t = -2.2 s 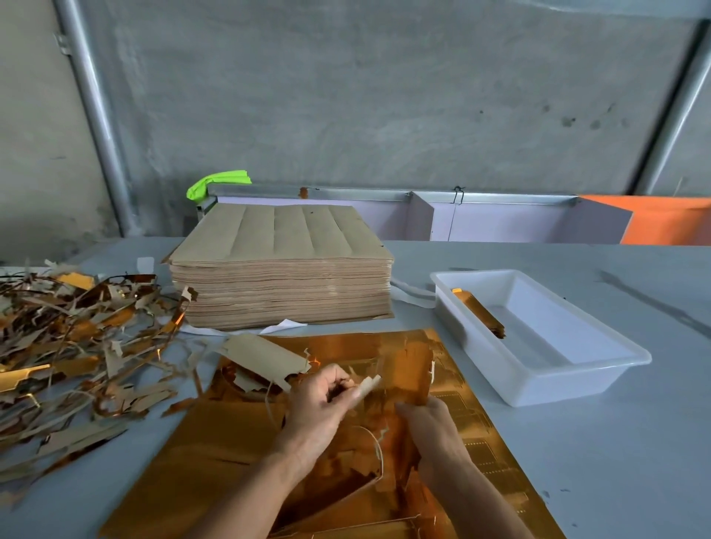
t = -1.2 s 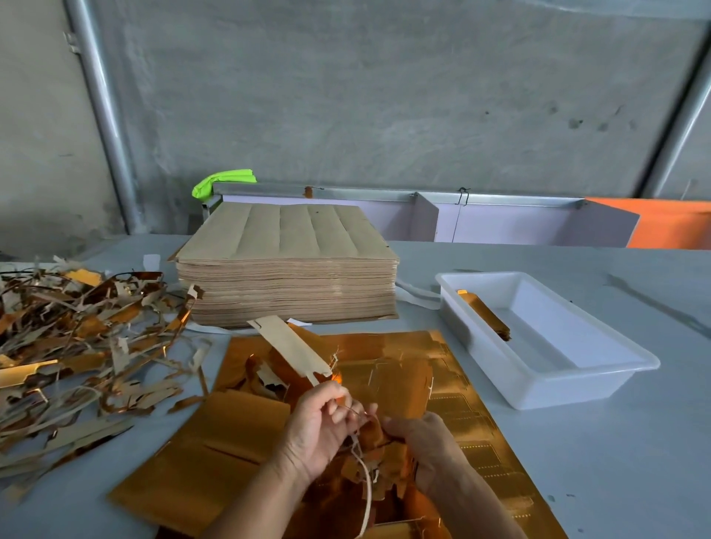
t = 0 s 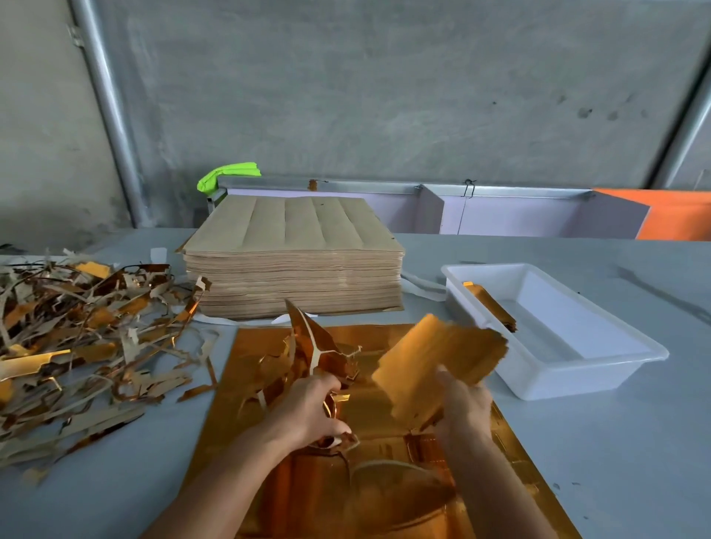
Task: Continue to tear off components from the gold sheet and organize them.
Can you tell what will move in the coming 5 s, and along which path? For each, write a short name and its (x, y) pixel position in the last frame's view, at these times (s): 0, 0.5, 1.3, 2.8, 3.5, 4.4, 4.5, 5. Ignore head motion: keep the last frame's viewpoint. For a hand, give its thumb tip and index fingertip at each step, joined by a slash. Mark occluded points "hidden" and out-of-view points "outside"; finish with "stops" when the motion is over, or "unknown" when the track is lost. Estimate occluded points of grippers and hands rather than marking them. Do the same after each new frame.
stack of gold cut-out pieces: (439, 365) (483, 390) (426, 375) (432, 369) (435, 388) (452, 380) (446, 375) (428, 372)
die-cut gold sheet with scrap border: (309, 361) (328, 365) stops
torn gold sheet section with edge strip: (394, 495) (394, 495) (376, 393) (392, 410) (340, 454) (427, 466) stops
left hand: (353, 420)/(345, 373) (408, 535)/(421, 452) (369, 367)/(365, 381) (388, 376)/(390, 402) (319, 345)/(320, 367) (432, 379)/(395, 349) (424, 391)/(399, 355) (426, 396)/(405, 352)
right hand: (437, 363)/(444, 359) (480, 390)/(489, 394) (410, 396)/(399, 400) (417, 376)/(392, 387) (445, 384)/(444, 386) (456, 363)/(454, 347) (448, 364)/(444, 347) (411, 396)/(408, 367)

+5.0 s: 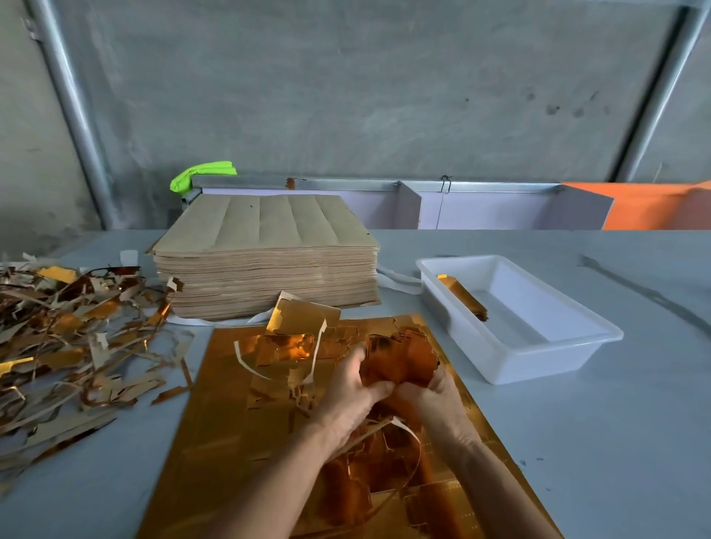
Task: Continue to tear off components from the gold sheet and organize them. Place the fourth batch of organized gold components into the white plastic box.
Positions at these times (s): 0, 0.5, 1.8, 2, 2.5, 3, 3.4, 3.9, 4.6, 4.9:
stack of gold cut-out pieces: (400, 361) (396, 363) (406, 364) (399, 358) (400, 336) (447, 270) (478, 273) (461, 286) (461, 295) (461, 295)
die-cut gold sheet with scrap border: (294, 350) (294, 350) (294, 350) (294, 350) (294, 350) (294, 350) (294, 350) (294, 350) (294, 350) (294, 391)
left hand: (399, 384)/(379, 343) (391, 379)/(390, 364) (237, 305)/(239, 308) (287, 315)/(253, 302) (387, 345)/(390, 338) (430, 277)/(417, 267) (461, 281)/(462, 274) (469, 288)/(449, 306) (321, 310)/(312, 307) (273, 370)/(260, 350)
right hand: (384, 385)/(380, 358) (395, 365)/(398, 353) (403, 370)/(410, 355) (398, 361)/(398, 346) (406, 349)/(403, 337) (457, 289)/(465, 269) (490, 290)/(494, 273) (471, 302)/(471, 296) (342, 321)/(349, 336) (297, 412)/(305, 391)

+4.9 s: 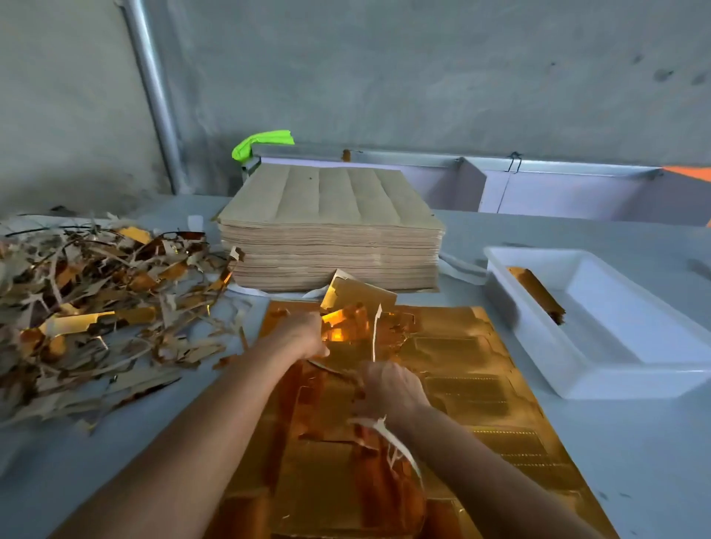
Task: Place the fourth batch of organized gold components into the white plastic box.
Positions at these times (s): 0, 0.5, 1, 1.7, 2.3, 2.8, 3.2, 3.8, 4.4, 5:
die-cut gold sheet with scrap border: (344, 372) (372, 393) (370, 382) (370, 387) (367, 396) (364, 391) (364, 399) (377, 414) (372, 404) (367, 396)
fanned bunch of gold cut-out pieces: hidden hidden hidden (388, 316) (406, 339) (396, 328) (447, 287) (541, 304) (401, 340) (386, 342)
left hand: (327, 350)/(315, 328) (346, 332)/(317, 311) (357, 308)/(361, 300) (373, 316)/(380, 311) (386, 272)/(392, 264) (355, 273)/(368, 265) (348, 292)/(364, 295) (368, 303)/(383, 315) (374, 259)/(387, 278) (347, 248)/(364, 251)
right hand: (350, 397)/(358, 376) (488, 369)/(476, 368) (512, 333)/(497, 323) (400, 355)/(401, 304) (424, 307)/(426, 345) (424, 321)/(423, 337) (469, 301)/(454, 315) (553, 333)/(537, 336) (439, 357)/(430, 358) (398, 350)/(396, 368)

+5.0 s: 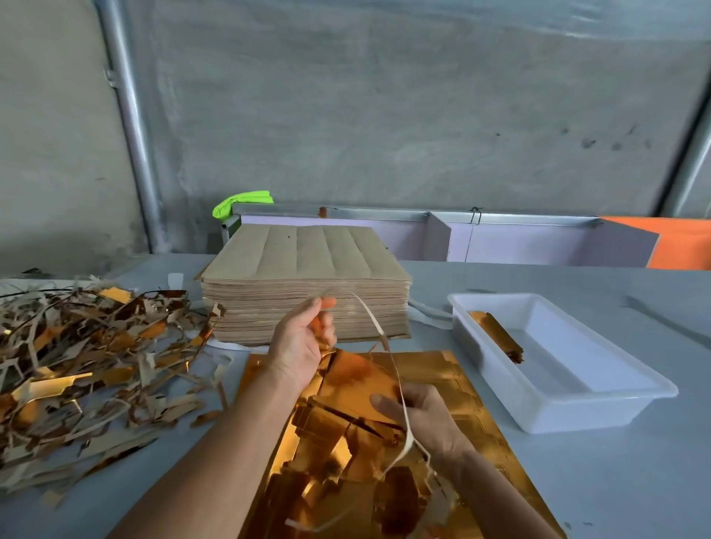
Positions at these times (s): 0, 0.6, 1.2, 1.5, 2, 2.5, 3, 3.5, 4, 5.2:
die-cut gold sheet with scrap border: (344, 445) (352, 422) (339, 414) (338, 419) (338, 432) (331, 431) (334, 445) (335, 453) (335, 477) (303, 456)
fanned bunch of gold cut-out pieces: (358, 387) (361, 343) (349, 328) (333, 340) (347, 347) (417, 350) (388, 369) (334, 379) (343, 419) (382, 390)
left hand: (321, 302)/(336, 304) (319, 336)/(329, 331) (319, 326)/(330, 330) (311, 323)/(318, 330) (302, 330)/(308, 334) (275, 336)/(288, 350) (312, 338)/(325, 341) (282, 333)/(292, 341) (303, 329)/(306, 335) (333, 321)/(337, 327)
right hand: (369, 394)/(368, 411) (405, 354)/(391, 373) (388, 350)/(381, 356) (348, 383)/(352, 355) (352, 361)/(356, 391) (437, 361)/(431, 370) (406, 374)/(413, 344) (350, 401)/(341, 393) (344, 407)/(350, 431) (402, 393)/(397, 351)

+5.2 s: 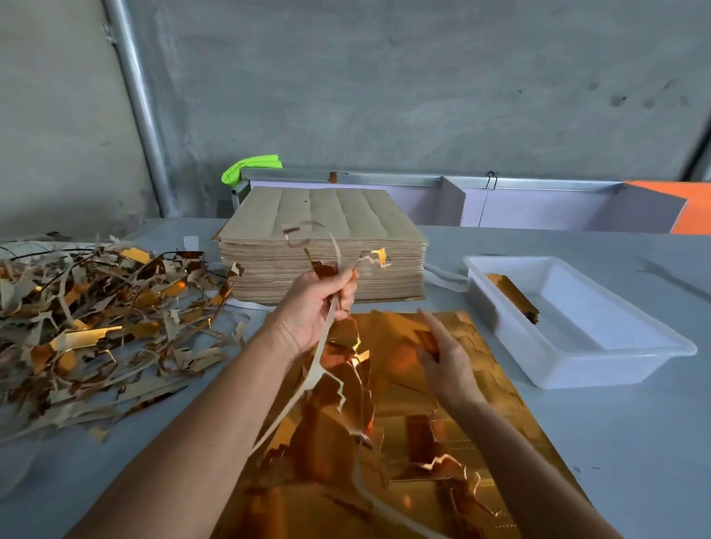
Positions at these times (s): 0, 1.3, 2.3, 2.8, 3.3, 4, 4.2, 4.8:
die-cut gold sheet with scrap border: (328, 400) (342, 410) (358, 416) (362, 424) (357, 421) (325, 354) (345, 356) (360, 375)
fanned bunch of gold cut-out pieces: (400, 345) (388, 360) (405, 348) (399, 358) (449, 356) (519, 320) (492, 312) (392, 343)
left hand: (354, 275)/(358, 281) (356, 333)/(347, 339) (304, 318)/(305, 316) (341, 402)/(332, 344) (344, 412)/(330, 362) (304, 354)/(294, 329) (310, 348)/(312, 320) (358, 336)/(354, 310)
right hand: (419, 348)/(415, 308) (394, 356)/(390, 355) (408, 349)/(409, 345) (413, 351)/(414, 352) (475, 351)/(471, 339) (522, 326)/(538, 314) (502, 320)/(506, 299) (397, 339)/(399, 348)

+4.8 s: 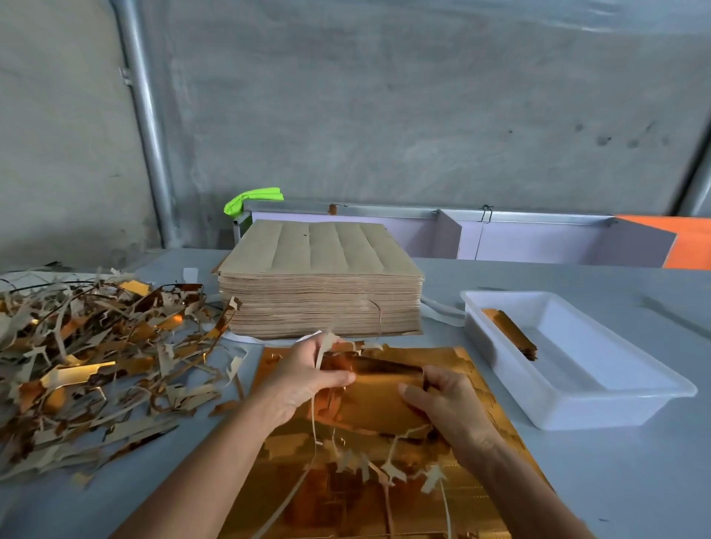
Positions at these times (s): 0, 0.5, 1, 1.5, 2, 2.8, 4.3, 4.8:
die-cut gold sheet with scrap border: (355, 417) (325, 432) (314, 440) (314, 421) (303, 476) (340, 526) (293, 416) (291, 395)
fanned bunch of gold cut-out pieces: (389, 383) (406, 379) (443, 359) (456, 365) (450, 377) (469, 410) (416, 392) (411, 399)
left hand: (354, 375)/(350, 348) (309, 337)/(308, 334) (317, 345)/(319, 354) (333, 344)/(343, 348) (339, 401)/(347, 403) outside/(359, 508) (296, 411)/(286, 393) (293, 401)/(273, 396)
right hand: (393, 380)/(395, 388) (419, 385)/(421, 391) (454, 362)/(456, 369) (471, 367)/(471, 375) (459, 380)/(461, 390) (486, 415)/(491, 422) (428, 402)/(436, 411) (425, 410)/(428, 417)

